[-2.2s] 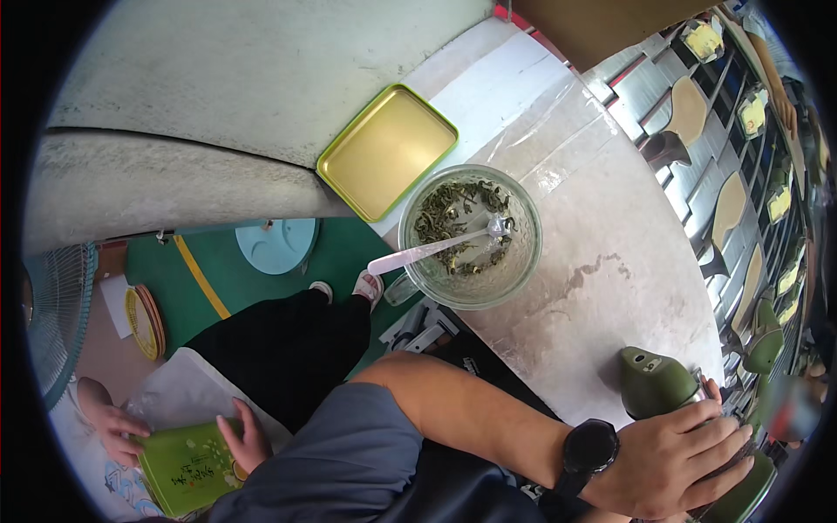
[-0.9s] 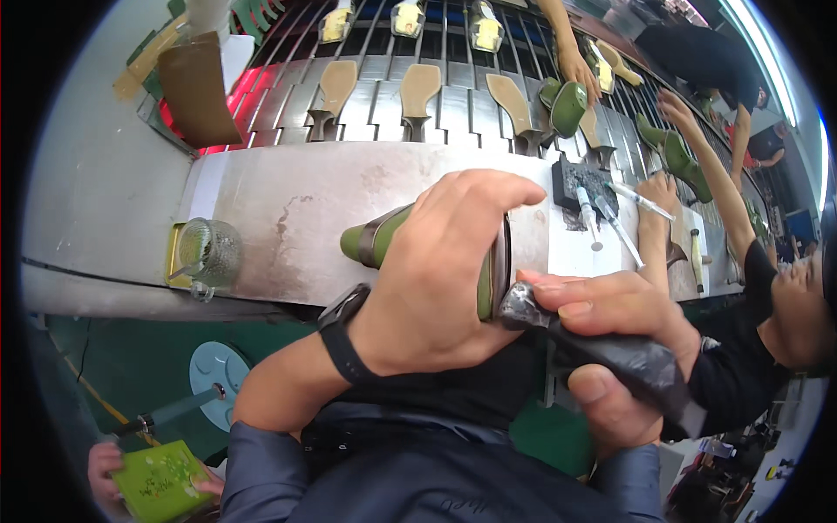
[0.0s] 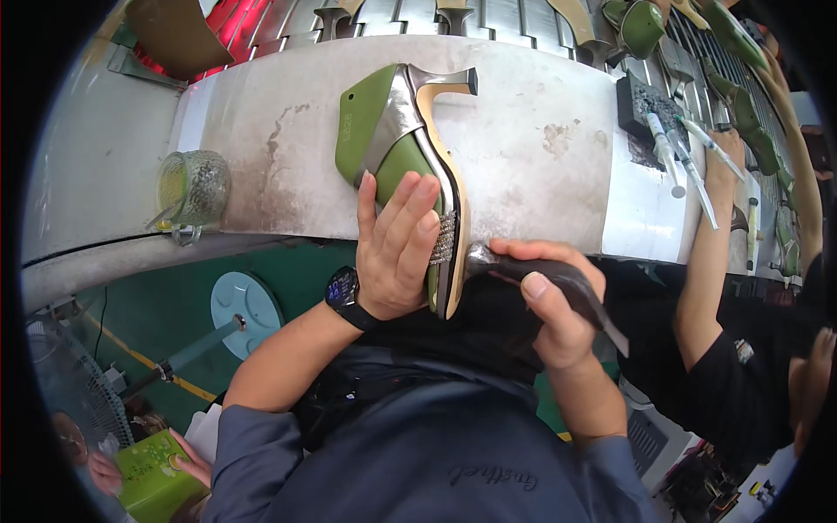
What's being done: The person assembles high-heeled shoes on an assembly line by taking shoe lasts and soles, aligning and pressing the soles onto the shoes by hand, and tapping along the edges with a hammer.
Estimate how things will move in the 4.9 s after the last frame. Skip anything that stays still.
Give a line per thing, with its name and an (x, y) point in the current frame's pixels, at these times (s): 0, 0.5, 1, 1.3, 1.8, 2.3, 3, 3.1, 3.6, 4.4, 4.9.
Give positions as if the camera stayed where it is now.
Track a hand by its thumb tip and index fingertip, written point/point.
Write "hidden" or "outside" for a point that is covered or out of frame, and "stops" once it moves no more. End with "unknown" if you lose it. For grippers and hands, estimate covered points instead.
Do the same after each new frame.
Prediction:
silver high-heeled sandal on green last: (408, 170) (409, 169) (409, 171) (412, 168) (407, 155) (401, 146) (395, 154) (392, 152) (397, 164) (443, 116) outside
dark metal cobbler's hammer: (549, 281) (580, 227) (535, 378) (583, 317) (582, 167) (534, 92) (532, 74) (537, 86) (560, 238) (545, 190) (538, 169)
tan sole with silver heel: (575, 26) (575, 26) (575, 26) (575, 26) (575, 26) (575, 26) (575, 26) (575, 26) (575, 26) (575, 26) (607, 1)
left hand: (462, 247)/(436, 207) (461, 248)/(449, 220) (461, 239)/(457, 217) (453, 244)/(452, 223) (466, 267)/(466, 243) (475, 294)/(480, 266) (471, 288)/(472, 261) (466, 278)/(465, 253) (465, 258)/(431, 220) (286, 113)/(350, 76) (460, 212)/(450, 164)
right hand: (527, 275)/(517, 243) (528, 237)/(512, 192) (477, 357)/(473, 320) (526, 327)/(530, 268) (522, 162)/(504, 150) (469, 73)/(469, 91) (448, 84)/(460, 103) (459, 86)/(463, 105) (550, 228)/(531, 190) (601, 82)/(499, 58) outside

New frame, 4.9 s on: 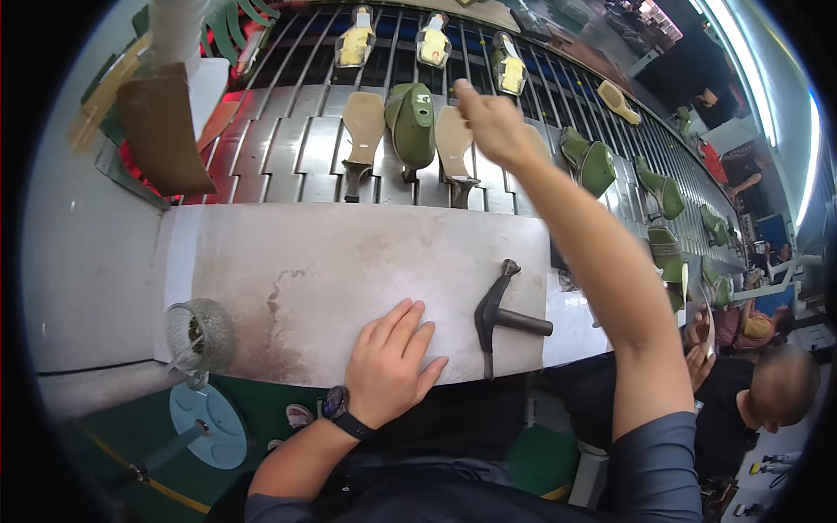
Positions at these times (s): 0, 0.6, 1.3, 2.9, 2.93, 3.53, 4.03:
silver-strapped sandal on green last: (509, 67) (509, 67) hidden (283, 202) (283, 201) (262, 211) (273, 228)
tan sole with silver heel: (553, 128) (572, 97) (511, 58) (443, 286) (443, 286) (432, 272) (447, 284)
left hand: (437, 358)/(428, 324) (438, 360)/(429, 329) (432, 355)/(424, 329) (398, 324)/(379, 289) (395, 321)/(379, 288) (327, 303)/(317, 272) (275, 294)/(267, 231)
right hand: (450, 96)/(468, 121) (570, 107)/(579, 110) (522, 69)/(539, 60) (484, 273)/(450, 269) (479, 286)/(440, 286) (435, 291)/(438, 316) (476, 344)/(484, 324)

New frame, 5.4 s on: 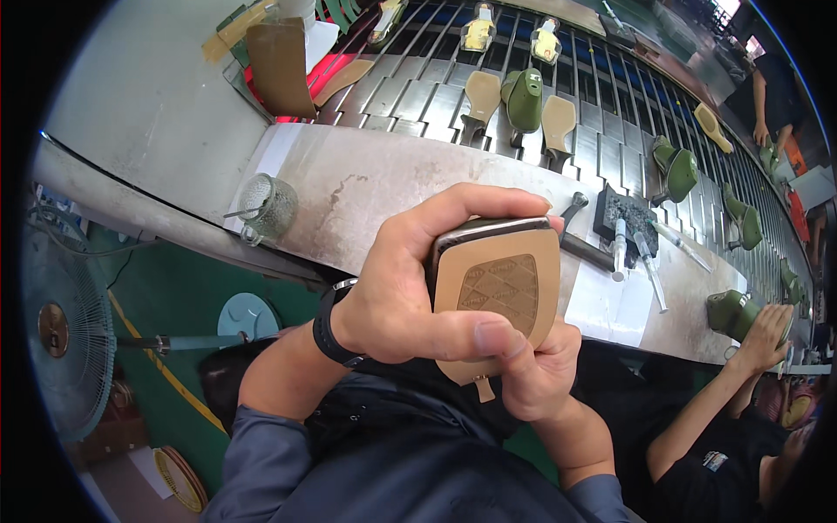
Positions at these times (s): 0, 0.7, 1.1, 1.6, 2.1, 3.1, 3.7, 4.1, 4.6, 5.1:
silver-strapped sandal on green last: (477, 242) (473, 244) (469, 238) (485, 233) (486, 226) (351, 283) (390, 230) (402, 230) (442, 247) (458, 250)
tan sole with silver heel: (497, 301) (489, 305) (519, 264) (538, 239) (539, 228) (363, 334) (375, 271) (395, 279) (424, 295) (459, 299)
left hand: (505, 327)/(526, 188) (481, 270)/(526, 201) (448, 117)/(541, 141) (500, 114)/(556, 127) (506, 167)/(537, 124) (338, 268)/(310, 253) (339, 268)/(350, 247) (356, 280)/(363, 257) (390, 284)/(385, 279) (535, 202)/(521, 170)
right hand: (494, 326)/(472, 337) (488, 324)/(469, 341) (536, 260)/(498, 262) (563, 226)/(518, 228) (560, 223)/(522, 222) (381, 349)/(402, 360) (389, 279)/(398, 265) (423, 273)/(426, 260) (459, 286)/(474, 280) (567, 289)/(563, 272)

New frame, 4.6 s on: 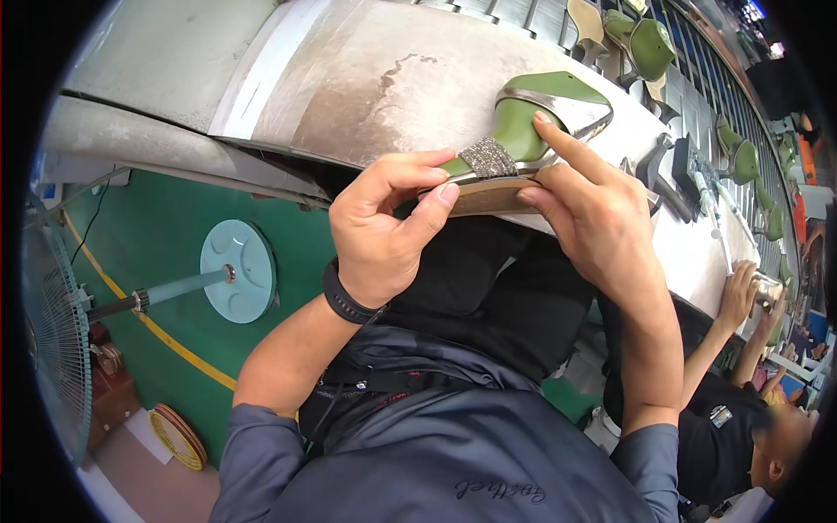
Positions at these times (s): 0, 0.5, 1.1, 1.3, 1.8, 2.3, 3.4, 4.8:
silver-strapped sandal on green last: (523, 137) (514, 147) (495, 158) (496, 134) (493, 124) (510, 124) (508, 136) (496, 108)
tan sole with silver heel: (494, 197) (523, 206) (521, 192) (518, 169) (511, 161) (547, 141) (546, 152) (531, 126)
left hand: (448, 182)/(443, 175) (613, 107)/(592, 70) (523, 59)/(543, 70) (481, 8)/(542, 76) (490, 12)/(540, 72) (570, 23)/(568, 47) (570, 26)/(568, 50) outside/(477, 10)
right hand: (536, 189)/(557, 183) (644, 208)/(647, 189) (562, 157)/(557, 112) (552, 153)/(554, 99) (536, 143)/(541, 87) (559, 53)/(598, 63) (537, 78)/(543, 75) (512, 105)/(546, 97)

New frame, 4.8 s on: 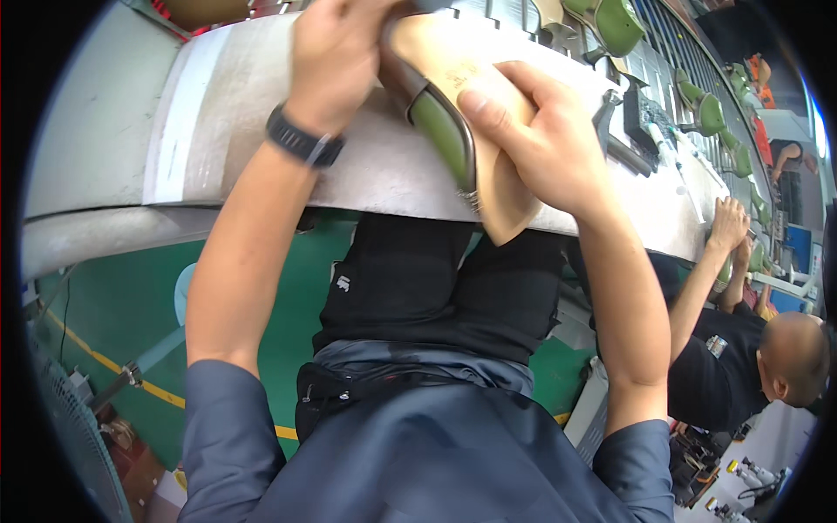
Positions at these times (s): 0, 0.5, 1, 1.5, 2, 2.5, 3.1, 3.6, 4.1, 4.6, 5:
dark metal cobbler's hammer: (607, 131) (607, 131) (607, 131) (607, 131) (607, 131) (607, 131) (615, 137) (610, 181) (619, 100) (619, 47) (605, 127)
silver-strapped sandal on green last: (438, 111) (411, 126) (413, 120) (418, 117) (418, 112) (443, 116) (471, 111) (483, 105) (494, 101) (491, 104) (489, 109)
tan sole with silver heel: (481, 124) (425, 156) (417, 151) (428, 151) (423, 144) (461, 140) (493, 130) (510, 115) (510, 110) (507, 117) (500, 124)
left hand: outside (394, 167)/(378, 136) (404, 153)/(387, 144) (412, 157)/(388, 149) (405, 157)/(388, 146) (437, 144)/(453, 70) (476, 143)/(456, 56) (510, 129)/(504, 34) (482, 146)/(520, 44) (481, 143)/(505, 34) (482, 140)/(507, 32)
right hand: (456, 106)/(493, 84) (449, 155)/(464, 129) (435, 151)/(463, 134) (436, 142)/(460, 128) (445, 137)/(466, 108) (472, 142)/(490, 66) (612, 144)/(618, 121) (598, 159)/(591, 127) (580, 106)/(571, 87) (577, 50)/(567, 41) (542, 133)/(552, 97)

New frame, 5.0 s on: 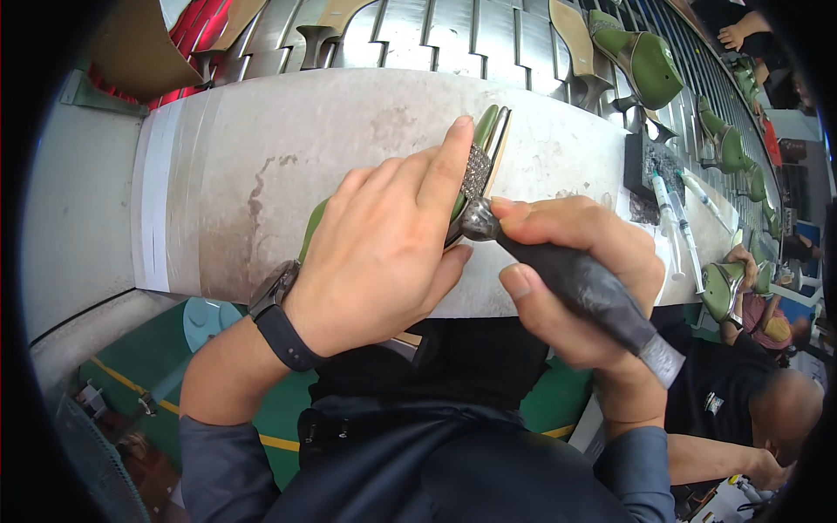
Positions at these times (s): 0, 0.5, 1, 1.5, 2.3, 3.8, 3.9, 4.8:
dark metal cobbler's hammer: (575, 281) (569, 297) (471, 356) (581, 302) (598, 184) (491, 335) (490, 334) (471, 445)
silver-strapped sandal on green last: (451, 216) (418, 221) (410, 229) (427, 221) (429, 170) (333, 246) (334, 247) (336, 236)
tan sole with silver heel: (464, 235) (440, 252) (432, 259) (457, 236) (476, 156) (386, 255) (387, 253) (390, 236)
left hand: (449, 242)/(470, 112) (421, 234)/(422, 144) (422, 217)/(424, 157) (454, 238)/(436, 124) (474, 206)/(436, 30) (406, 315)/(371, 307) (411, 317)/(373, 309) (417, 314)/(376, 309)
right hand: (505, 265)/(517, 224) (506, 276)/(527, 233) (425, 336)/(438, 303) (525, 280)/(530, 236) (570, 135)/(554, 131) (479, 324)/(459, 293) (481, 324)/(459, 291) (421, 441)/(415, 418)

